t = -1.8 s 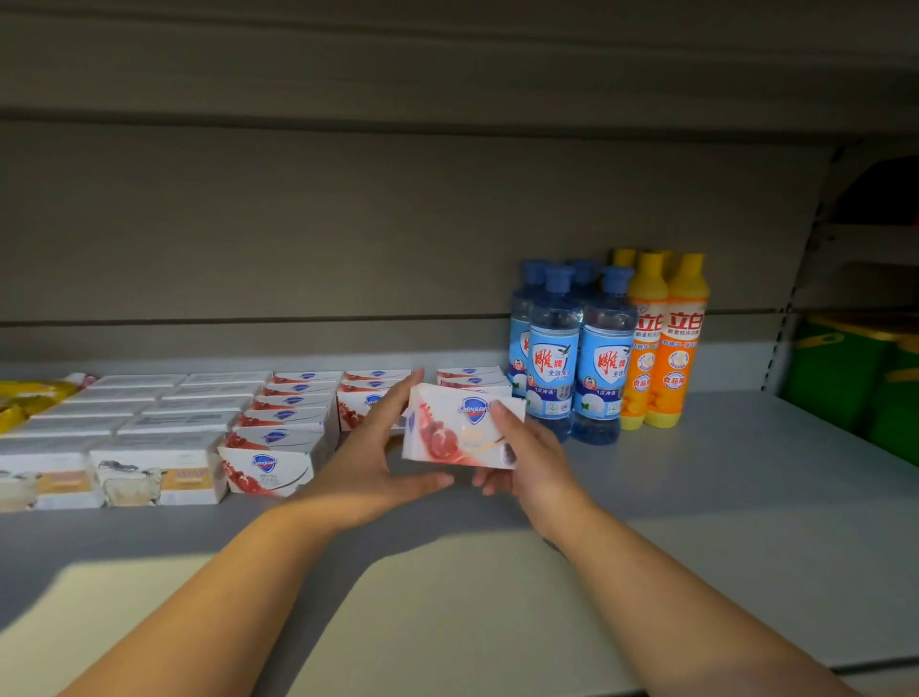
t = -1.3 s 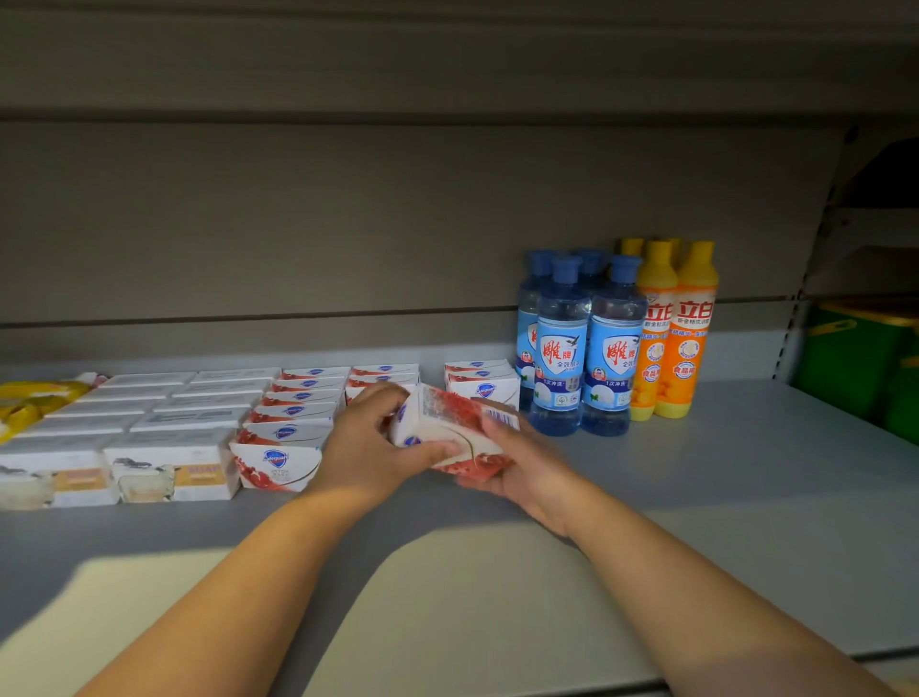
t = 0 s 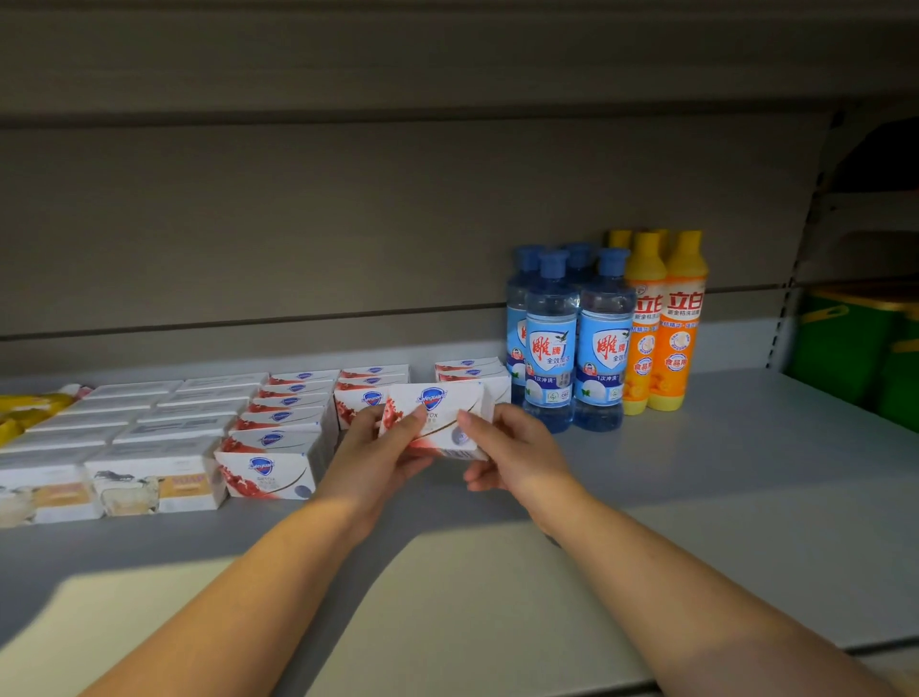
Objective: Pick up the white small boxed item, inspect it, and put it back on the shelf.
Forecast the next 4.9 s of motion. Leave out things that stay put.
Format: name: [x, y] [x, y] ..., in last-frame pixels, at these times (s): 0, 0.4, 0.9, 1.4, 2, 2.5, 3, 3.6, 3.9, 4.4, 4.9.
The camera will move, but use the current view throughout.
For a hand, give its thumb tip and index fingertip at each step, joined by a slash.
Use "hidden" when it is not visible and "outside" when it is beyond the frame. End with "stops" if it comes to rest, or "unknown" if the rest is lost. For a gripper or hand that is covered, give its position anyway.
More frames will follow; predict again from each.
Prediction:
white and red soap box: [437, 418] [431, 437] [420, 413] [484, 432] [441, 448] [451, 460] [447, 410] [450, 405] [468, 398] stops
white and red soap box: [363, 404] [363, 404] [363, 404] [363, 404] [363, 404] [363, 404] [363, 404] [363, 404] [363, 404] [364, 397] [415, 437]
left hand: [421, 408]/[422, 407] [437, 440]/[463, 477] [396, 387]/[402, 402] [444, 441]/[464, 427] [418, 416]/[413, 405] [420, 490]/[400, 458] [424, 491]/[404, 460] [424, 492]/[402, 466] [424, 492]/[403, 455] [421, 494]/[401, 456] [379, 454]/[393, 453]
right hand: [452, 415]/[455, 421] [422, 444]/[439, 377] [444, 425]/[436, 408] [463, 442]/[491, 376] [460, 441]/[456, 432] [470, 456]/[451, 404] [455, 426]/[443, 379] [453, 425]/[452, 376] [390, 411]/[378, 366] [400, 417]/[392, 382] [440, 449]/[453, 420]

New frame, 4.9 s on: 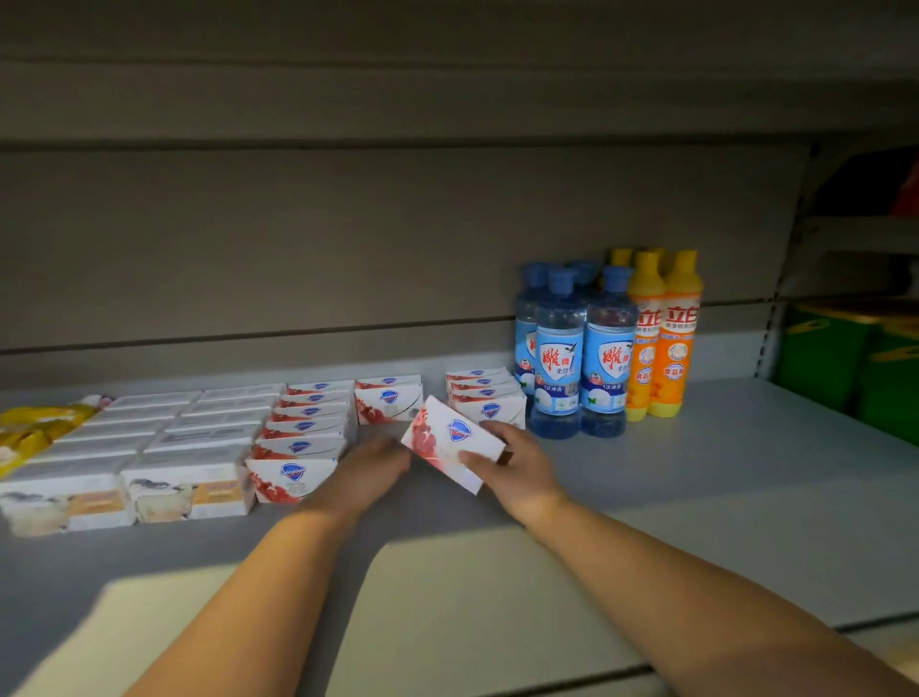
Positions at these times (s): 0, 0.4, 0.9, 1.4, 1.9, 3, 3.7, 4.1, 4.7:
white and red soap box: [452, 443] [466, 448] [474, 435] [473, 439] [474, 434] [463, 431] [451, 432] [530, 446] [472, 445]
left hand: [402, 461]/[413, 460] [448, 437]/[453, 434] [421, 395]/[458, 422] [446, 431]/[451, 405] [438, 421]/[451, 420] [419, 401]/[459, 412] [419, 397]/[419, 394] [507, 461]/[508, 423] [443, 405]/[440, 413]
right hand: [460, 455]/[471, 428] [489, 431]/[490, 419] [480, 458]/[495, 418] [479, 444]/[479, 423] [480, 465]/[471, 416] [454, 474]/[483, 395] [456, 456]/[463, 416] [492, 451]/[505, 419] [463, 492]/[460, 461]

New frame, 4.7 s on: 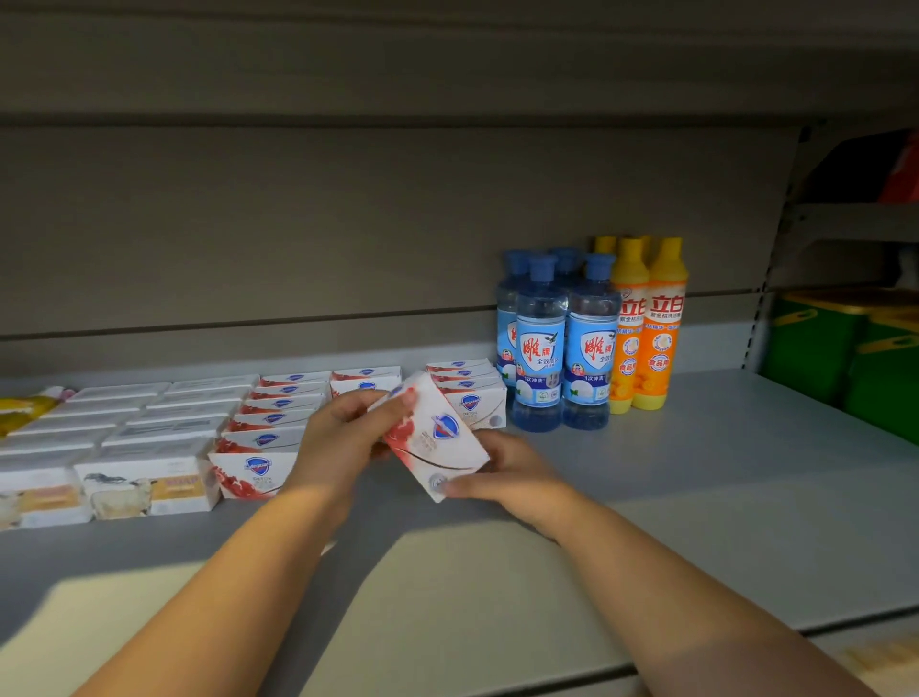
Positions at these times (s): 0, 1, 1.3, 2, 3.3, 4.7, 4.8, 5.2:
white and red soap box: [431, 435] [439, 442] [451, 427] [504, 446] [462, 419] [468, 405] stops
white and red soap box: [365, 384] [365, 384] [365, 384] [365, 384] [365, 384] [409, 394] [430, 419] [440, 444]
left hand: [412, 395]/[409, 403] [426, 428]/[442, 447] [435, 447]/[425, 410] [422, 488]/[414, 450] [422, 490]/[412, 467] [422, 482]/[397, 460] [420, 480]/[398, 460] [433, 488]/[417, 394]
right hand: [433, 486]/[432, 454] [481, 402]/[460, 423] [458, 451]/[468, 405] [524, 447]/[510, 409] [449, 426]/[452, 385] [422, 384]/[429, 382] [443, 405]/[438, 399] [453, 417]/[446, 414]

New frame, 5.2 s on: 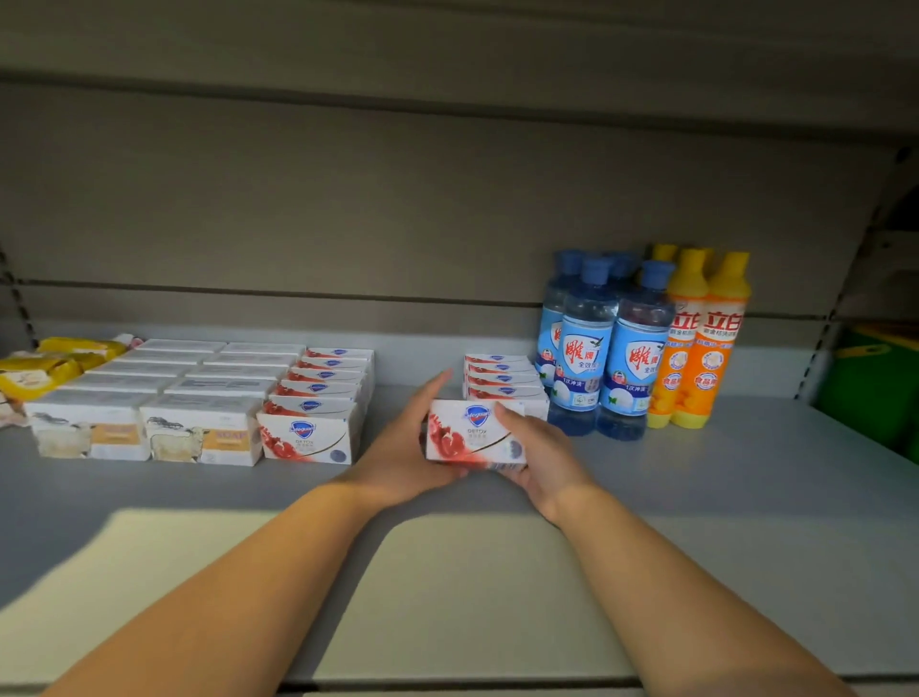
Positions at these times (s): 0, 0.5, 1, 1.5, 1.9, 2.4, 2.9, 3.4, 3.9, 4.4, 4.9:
white and red soap box: [475, 433] [463, 413] [479, 426] [472, 415] [480, 421] [461, 423] [462, 445] [480, 425] [465, 417] [470, 393] [470, 435]
left hand: [463, 475]/[457, 382] [424, 374]/[463, 431] [487, 446]/[478, 390] [427, 365]/[454, 392] [482, 438]/[467, 369] [435, 377]/[446, 417] [454, 450]/[462, 492] [440, 382]/[489, 440] [443, 395]/[447, 397] [441, 411]/[427, 371] [431, 410]/[438, 463]
right hand: [490, 408]/[482, 405] [455, 431]/[463, 400] [490, 391]/[472, 424] [477, 396]/[491, 372] [486, 412]/[469, 447] [505, 381]/[446, 443] [503, 382]/[470, 414] [509, 376]/[495, 390] [491, 395]/[487, 412] [500, 409]/[501, 369] [498, 419]/[478, 461]

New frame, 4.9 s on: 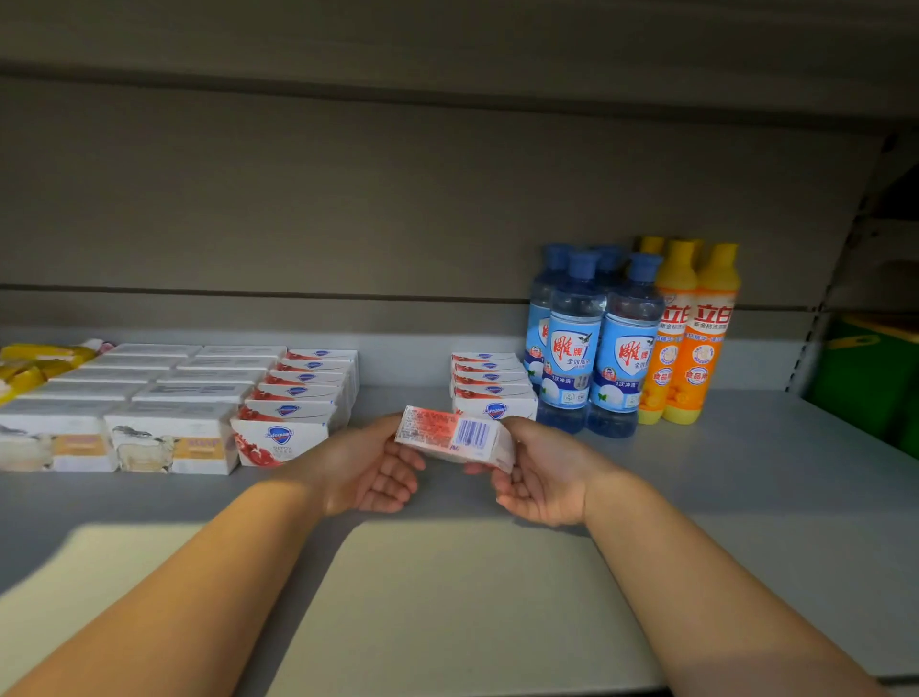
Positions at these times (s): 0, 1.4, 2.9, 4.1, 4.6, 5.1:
white and red soap box: [455, 438] [494, 432] [482, 436] stops
white and red soap box: [281, 437] [281, 437] [428, 407] [443, 407] [436, 402] [456, 395]
left hand: [415, 413]/[422, 468] [428, 478]/[433, 454] [423, 379]/[435, 390] [401, 361]/[428, 395] [407, 392]/[400, 362] [406, 357]/[433, 389]
right hand: [484, 421]/[463, 465] [454, 436]/[459, 390] [433, 466]/[480, 370] [458, 439]/[479, 391] [464, 415]/[484, 378] [472, 431]/[489, 389]

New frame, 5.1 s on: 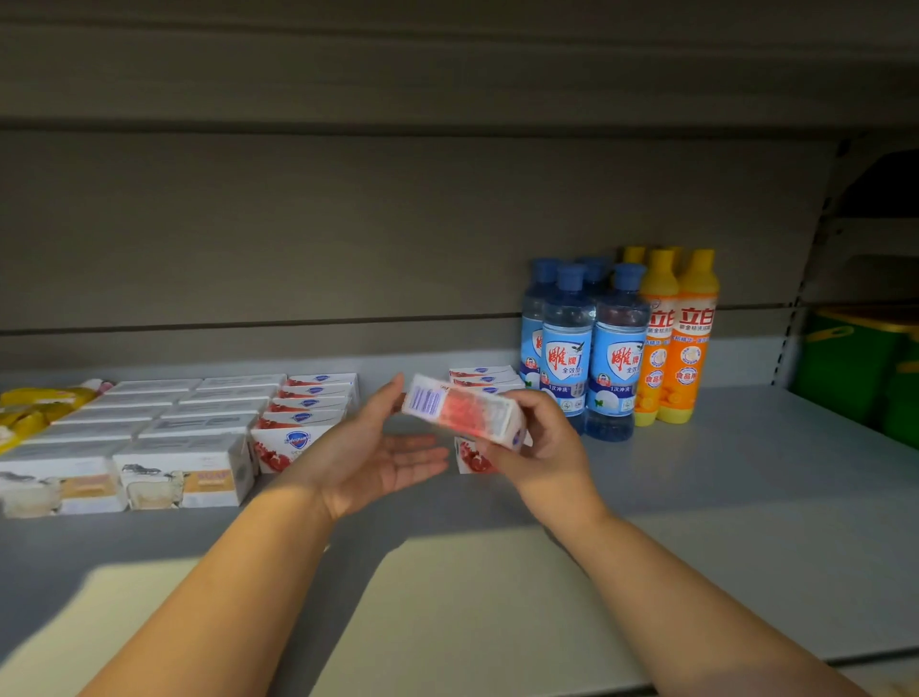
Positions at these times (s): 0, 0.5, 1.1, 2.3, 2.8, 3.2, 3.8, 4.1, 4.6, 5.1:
white and red soap box: [462, 411] [432, 463] [457, 440] [453, 419] [433, 420] [440, 483] [413, 461] [409, 427] [419, 395] [419, 392]
left hand: [410, 377]/[437, 406] [433, 429]/[453, 451] [426, 415]/[438, 430] [417, 426]/[430, 396] [400, 446]/[400, 356] [423, 499]/[419, 464] [359, 499]/[352, 498] [348, 495]/[344, 495] [346, 485]/[353, 465] [342, 488]/[348, 474]
right hand: [478, 445]/[492, 403] [438, 483]/[452, 424] [467, 421]/[459, 406] [471, 440]/[473, 392] [472, 448]/[448, 412] [441, 494]/[438, 439] [418, 460]/[397, 425] [416, 433]/[391, 394] [400, 405]/[405, 367] [395, 403]/[407, 359]

